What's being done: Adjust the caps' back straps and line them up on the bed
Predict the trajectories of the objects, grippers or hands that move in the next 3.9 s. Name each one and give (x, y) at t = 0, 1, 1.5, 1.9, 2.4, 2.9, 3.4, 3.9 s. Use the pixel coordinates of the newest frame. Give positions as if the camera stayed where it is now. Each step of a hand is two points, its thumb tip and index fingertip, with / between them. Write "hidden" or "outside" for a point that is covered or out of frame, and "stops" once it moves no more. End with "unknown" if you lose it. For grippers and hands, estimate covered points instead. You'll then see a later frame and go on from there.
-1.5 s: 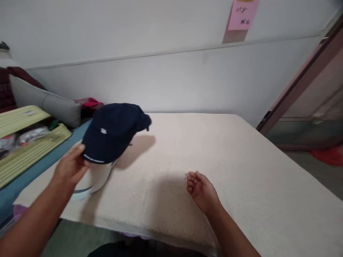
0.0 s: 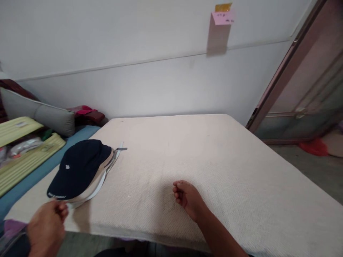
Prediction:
right hand: (177, 184)/(176, 185) (190, 182)/(185, 185) (183, 181)/(179, 185) unknown

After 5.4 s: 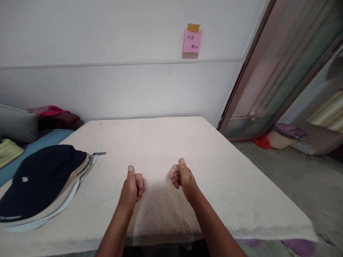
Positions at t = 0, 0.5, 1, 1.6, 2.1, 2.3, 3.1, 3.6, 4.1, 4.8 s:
navy baseball cap: (43, 178) (43, 178) (43, 178) (41, 176) (40, 171) (38, 168) (105, 161) (151, 182) (155, 201) (150, 220)
left hand: (134, 168)/(141, 187) (127, 188)/(127, 187) (66, 202)/(62, 201) (48, 200)/(53, 198) (47, 188)/(54, 183) (51, 182)/(54, 181) (116, 181)/(121, 179) (155, 210)/(154, 203) unknown
right hand: (180, 160)/(171, 178) (167, 194)/(165, 198) (152, 192)/(152, 198) (148, 193)/(147, 198) (148, 192)/(146, 197) (147, 192)/(146, 197) (143, 187)/(141, 192) (171, 163)/(166, 164) (173, 183)/(168, 181) (172, 201)/(169, 197)

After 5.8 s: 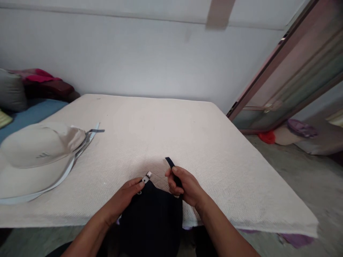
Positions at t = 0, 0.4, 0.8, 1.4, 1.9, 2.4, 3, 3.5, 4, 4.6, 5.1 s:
navy baseball cap: (151, 221) (151, 225) (153, 226) (154, 228) (154, 229) (154, 229) (154, 231) stops
left hand: (147, 182)/(151, 184) (150, 189)/(154, 184) (154, 187)/(157, 191) (154, 189)/(159, 191) (153, 189)/(158, 191) (153, 190)/(156, 194) (154, 192)/(157, 194) (155, 192)/(158, 193) (154, 192)/(157, 194) (154, 192)/(159, 193) (155, 192)/(155, 198)
right hand: (173, 168)/(167, 175) (172, 172)/(167, 173) (172, 168)/(168, 174) (166, 180)/(165, 184) (160, 188)/(160, 195) (161, 190)/(162, 197) (162, 187)/(162, 195) (162, 186)/(165, 193) (162, 189)/(164, 195) (161, 191)/(161, 198) (162, 191)/(161, 198)

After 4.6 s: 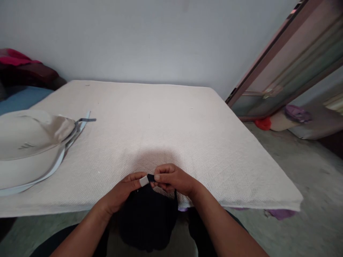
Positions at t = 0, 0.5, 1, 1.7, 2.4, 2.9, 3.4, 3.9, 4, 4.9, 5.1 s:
left hand: (148, 179)/(153, 180) (149, 179)/(149, 184) (150, 183)/(152, 189) (150, 184)/(152, 190) (151, 184)/(158, 183) (148, 183)/(151, 184) (148, 184)/(152, 180) stops
right hand: (155, 178)/(155, 184) (156, 178)/(155, 184) (156, 182)/(158, 186) (155, 184)/(158, 188) (156, 183)/(156, 183) (159, 178)/(160, 180) stops

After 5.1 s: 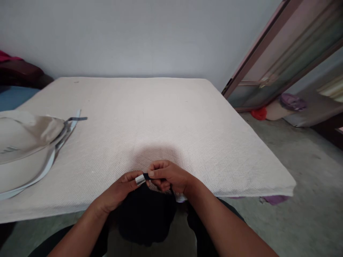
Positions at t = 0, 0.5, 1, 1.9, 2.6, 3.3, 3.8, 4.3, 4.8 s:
left hand: (141, 180)/(146, 176) (146, 181)/(152, 182) (149, 179)/(159, 181) (148, 179)/(156, 180) (141, 176)/(144, 186) (147, 185)/(151, 180) (148, 187)/(152, 181) (147, 185)/(155, 183) (151, 182)/(157, 183)
right hand: (149, 175)/(153, 177) (149, 179)/(153, 181) (149, 172)/(144, 172) (149, 173)/(145, 173) (156, 180)/(157, 181) (152, 180)/(154, 182) (150, 180)/(145, 176) (155, 181)/(151, 176) (152, 183)/(150, 178)

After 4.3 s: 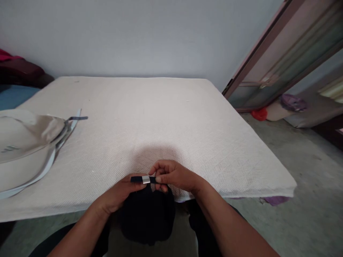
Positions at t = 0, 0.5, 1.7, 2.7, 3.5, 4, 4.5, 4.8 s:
left hand: (148, 185)/(155, 183) (152, 182)/(157, 183) (146, 180)/(143, 184) (145, 179)/(146, 187) (148, 183)/(144, 188) (149, 180)/(145, 179) (143, 177)/(146, 182) (150, 186)/(150, 191)
right hand: (156, 181)/(151, 176) (153, 183)/(151, 178) (154, 182)/(156, 182) (151, 185)/(156, 185) (154, 187)/(160, 188) (149, 190)/(156, 188) (150, 190)/(153, 186) (150, 187)/(154, 187)

